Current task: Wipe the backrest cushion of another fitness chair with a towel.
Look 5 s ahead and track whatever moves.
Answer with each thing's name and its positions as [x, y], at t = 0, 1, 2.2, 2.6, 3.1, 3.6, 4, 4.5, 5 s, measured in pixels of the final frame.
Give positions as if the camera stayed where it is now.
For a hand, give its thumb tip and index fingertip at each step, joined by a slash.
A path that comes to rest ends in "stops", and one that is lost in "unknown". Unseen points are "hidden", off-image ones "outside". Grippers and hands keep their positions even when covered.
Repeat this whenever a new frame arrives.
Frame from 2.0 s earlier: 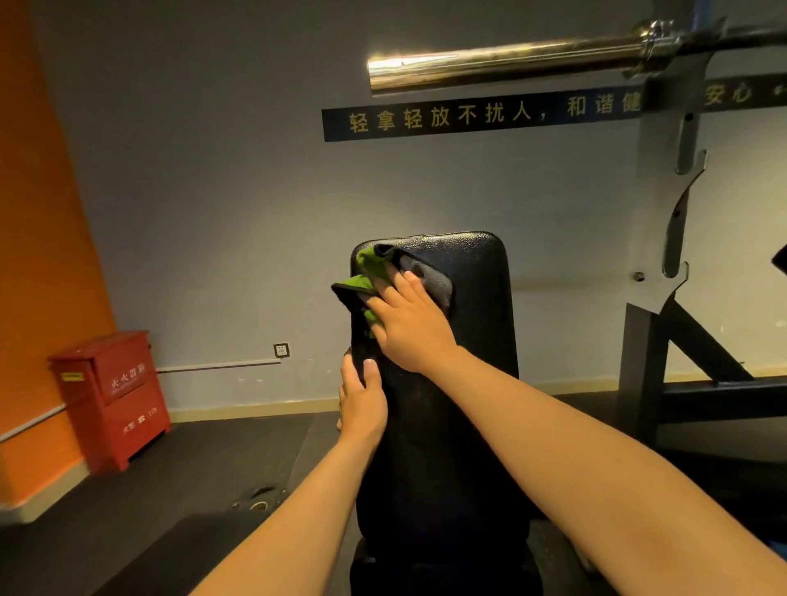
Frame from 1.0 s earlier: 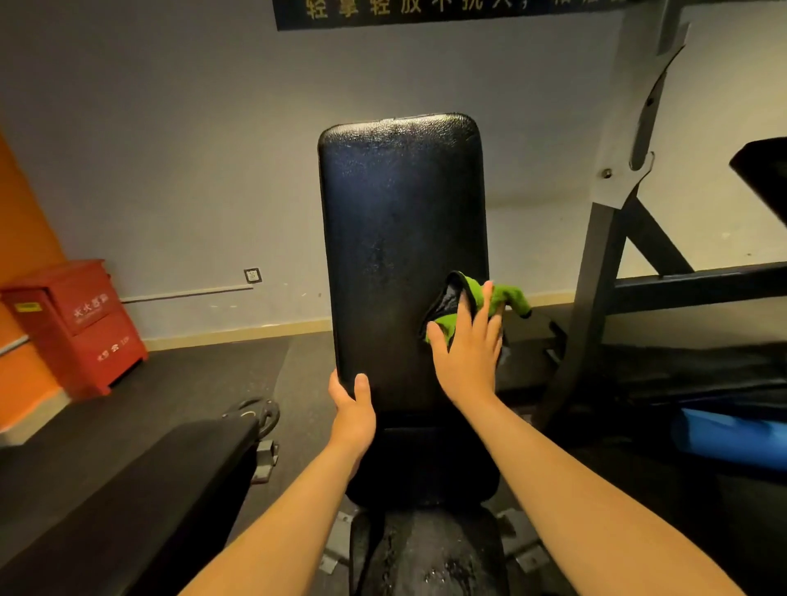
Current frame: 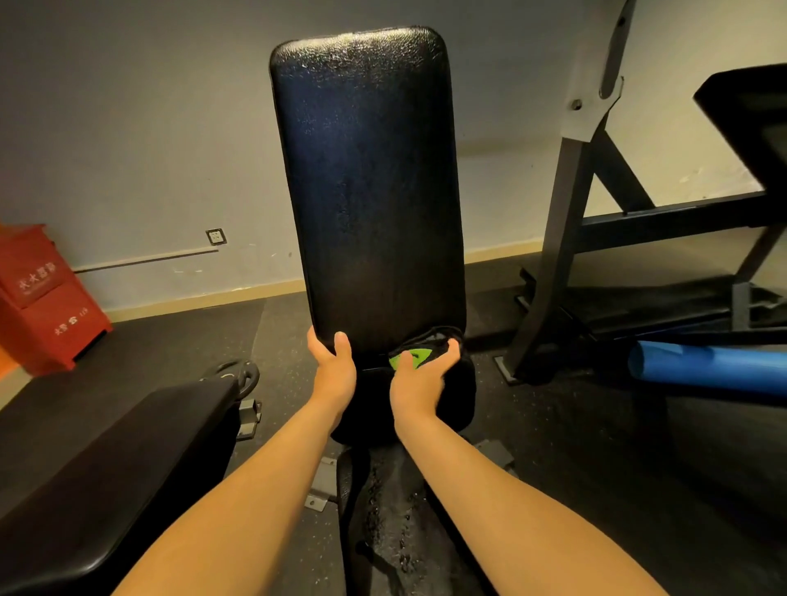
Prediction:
green and gray towel: [425, 351] [466, 391] [481, 397] [470, 349] [447, 360] [359, 380] [371, 383] [404, 376] [426, 382]
left hand: [337, 333]/[310, 326] [434, 400]/[423, 353] [433, 395]/[423, 360] [438, 372]/[423, 354] [445, 370]/[446, 349] [369, 384]/[348, 364] [400, 380]/[395, 366] [415, 381]/[407, 361] [449, 398]/[443, 368]
right hand: [409, 354]/[448, 339] [474, 384]/[470, 380] [483, 394]/[480, 385] [467, 370]/[461, 342] [446, 388]/[435, 361] [444, 376]/[431, 361] [456, 382]/[440, 353] [467, 382]/[450, 353] [482, 379]/[471, 348]

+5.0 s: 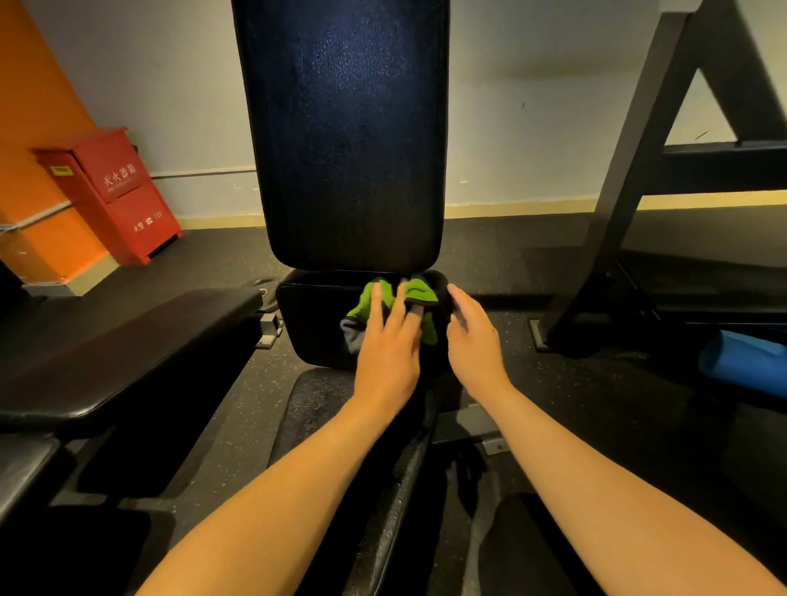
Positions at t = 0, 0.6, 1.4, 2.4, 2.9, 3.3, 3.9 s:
green and gray towel: [390, 312] [345, 313] [390, 322] [407, 369] [343, 365] [450, 328] [428, 338]
left hand: [413, 334]/[413, 300] [353, 320]/[341, 309] [412, 359]/[406, 342] [436, 394]/[443, 382] [361, 370]/[369, 368] [453, 345]/[459, 306] [424, 341]/[432, 315]
right hand: [455, 321]/[451, 284] [433, 321]/[453, 286] [460, 328]/[453, 306] [454, 343]/[453, 323] [449, 347]/[455, 324] [472, 304]/[462, 286] [456, 311]/[457, 290]

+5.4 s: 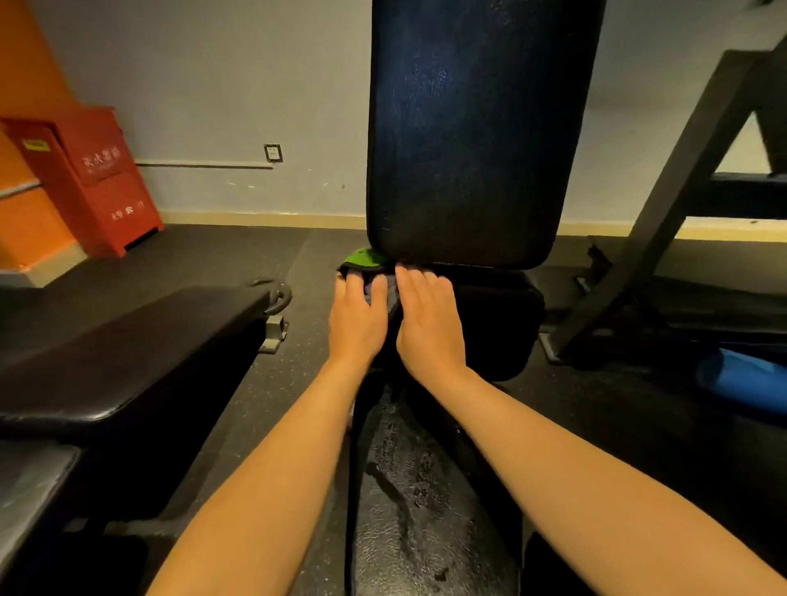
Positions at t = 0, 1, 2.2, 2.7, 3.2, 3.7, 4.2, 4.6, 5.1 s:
green and gray towel: [366, 273] [356, 276] [355, 344] [357, 352] [352, 340] [365, 280] [393, 281] [455, 292] [531, 289]
left hand: [378, 276]/[372, 276] [362, 288]/[364, 264] [349, 328]/[355, 329] [349, 338]/[355, 345] [371, 361]/[357, 330] [383, 295]/[385, 277] [422, 295]/[429, 275] [489, 307]/[492, 296] [545, 318]/[535, 278]
right hand: [408, 313]/[406, 266] [402, 317]/[397, 272] [403, 318]/[396, 270] [410, 320]/[396, 270] [406, 317]/[396, 270] [448, 318]/[436, 275] [494, 307]/[483, 275] [541, 319]/[539, 282] [549, 306]/[572, 282]

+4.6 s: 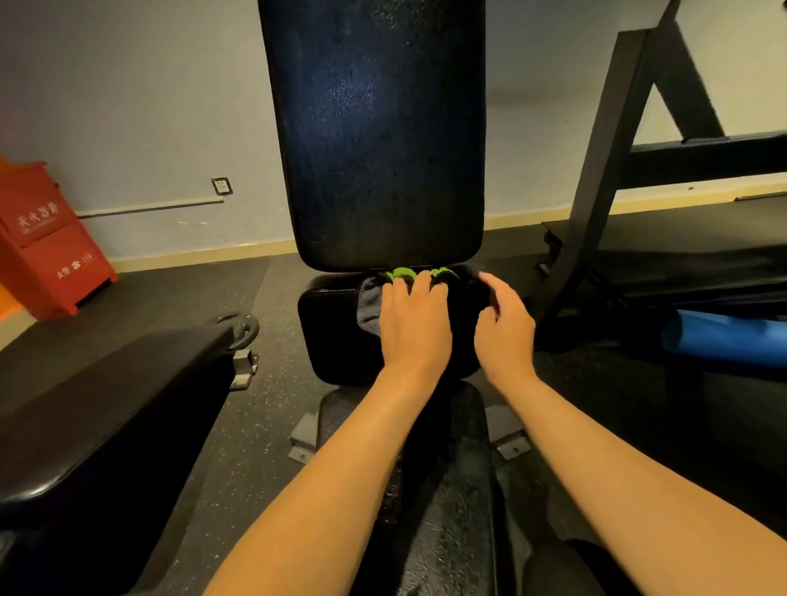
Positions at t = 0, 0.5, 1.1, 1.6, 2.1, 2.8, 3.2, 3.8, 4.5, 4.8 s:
green and gray towel: [400, 295] [470, 280] [397, 294] [360, 378] [366, 358] [408, 358] [415, 298] [419, 372] [453, 380] [384, 380]
left hand: [435, 304]/[438, 294] [489, 307]/[473, 268] [325, 321]/[299, 291] [299, 356]/[308, 326] [304, 344]/[307, 327] [355, 343]/[298, 321] [365, 357]/[307, 330] [339, 406]/[317, 383] [330, 418]/[320, 392] [333, 429]/[320, 397]
right hand: [488, 308]/[480, 272] [489, 294]/[505, 266] [401, 311]/[393, 294] [342, 392]/[328, 385] [349, 380]/[348, 380] [407, 388]/[385, 369] [433, 323]/[414, 306] [399, 389]/[381, 373] [450, 394]/[441, 389] [354, 401]/[340, 387]

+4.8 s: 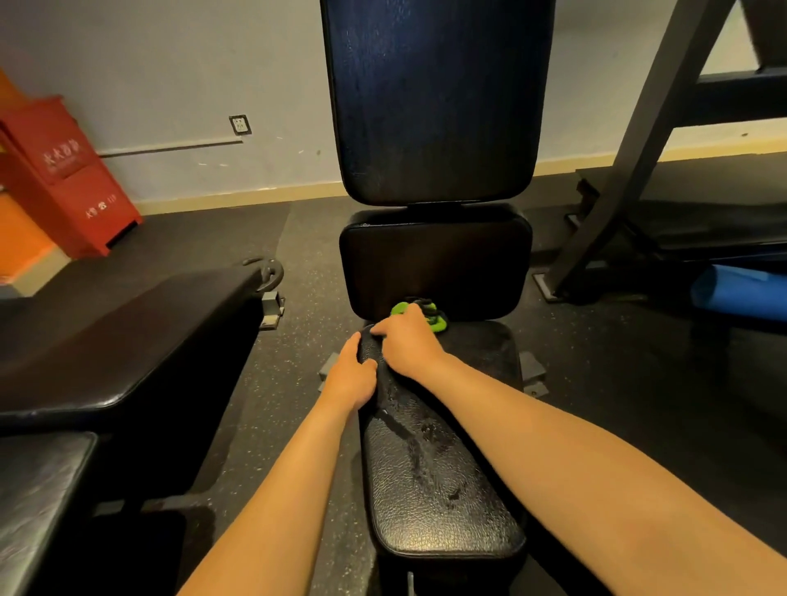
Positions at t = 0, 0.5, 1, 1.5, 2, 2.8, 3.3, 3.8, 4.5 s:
green and gray towel: [418, 317] [497, 318] [364, 326] [457, 321] [368, 341] [385, 347] [519, 329] [453, 337] [465, 343]
left hand: [371, 359]/[357, 331] [375, 352]/[365, 324] [373, 379]/[358, 357] [380, 375]/[346, 364] [376, 380]/[347, 368] [380, 380]/[354, 357] [380, 376]/[353, 358] [374, 382]/[355, 358] [373, 380]/[352, 353]
right hand: [389, 336]/[376, 323] [496, 333]/[491, 336] [362, 344]/[343, 348] [469, 334]/[449, 329] [382, 365]/[354, 364] [388, 377]/[365, 359] [508, 340]/[506, 331] [446, 360]/[441, 344] [472, 374]/[453, 339]

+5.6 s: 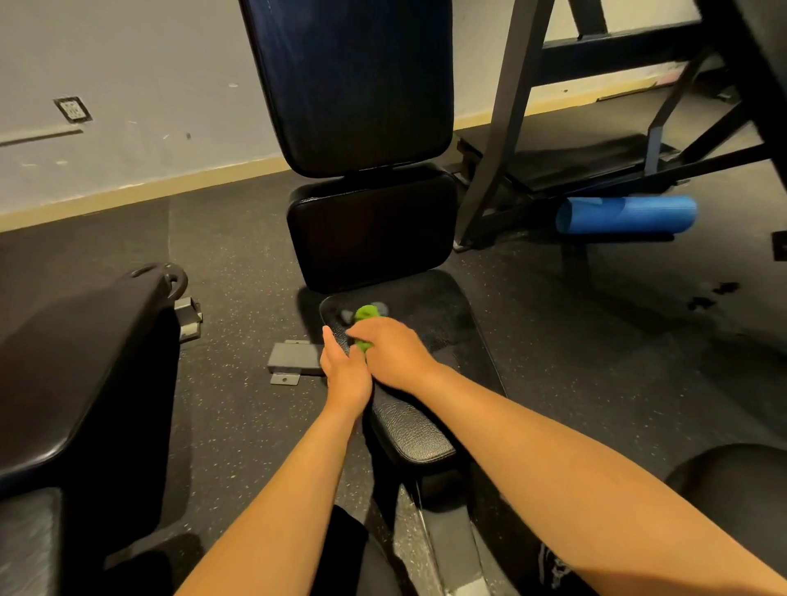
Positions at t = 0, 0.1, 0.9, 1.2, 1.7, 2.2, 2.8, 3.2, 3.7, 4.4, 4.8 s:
green and gray towel: [365, 322] [363, 324] [345, 322] [343, 348] [315, 299] [316, 328] [333, 310] [326, 335] [332, 309] [344, 352] [330, 315]
left hand: [352, 345]/[324, 326] [353, 346]/[325, 326] [339, 370]/[340, 349] [321, 376]/[337, 369] [284, 351]/[314, 343] [292, 335]/[315, 326] [323, 306]/[334, 299] [316, 361]/[332, 363] [327, 306]/[312, 294] [346, 354]/[335, 341] [334, 316]/[317, 305]
right hand: [371, 346]/[355, 327] [374, 353]/[353, 337] [354, 346]/[334, 330] [358, 380]/[343, 383] [315, 343]/[320, 331] [315, 351]/[310, 348] [350, 307]/[341, 291] [338, 320]/[335, 299] [363, 327]/[351, 301] [368, 329]/[359, 306] [369, 326]/[361, 304]

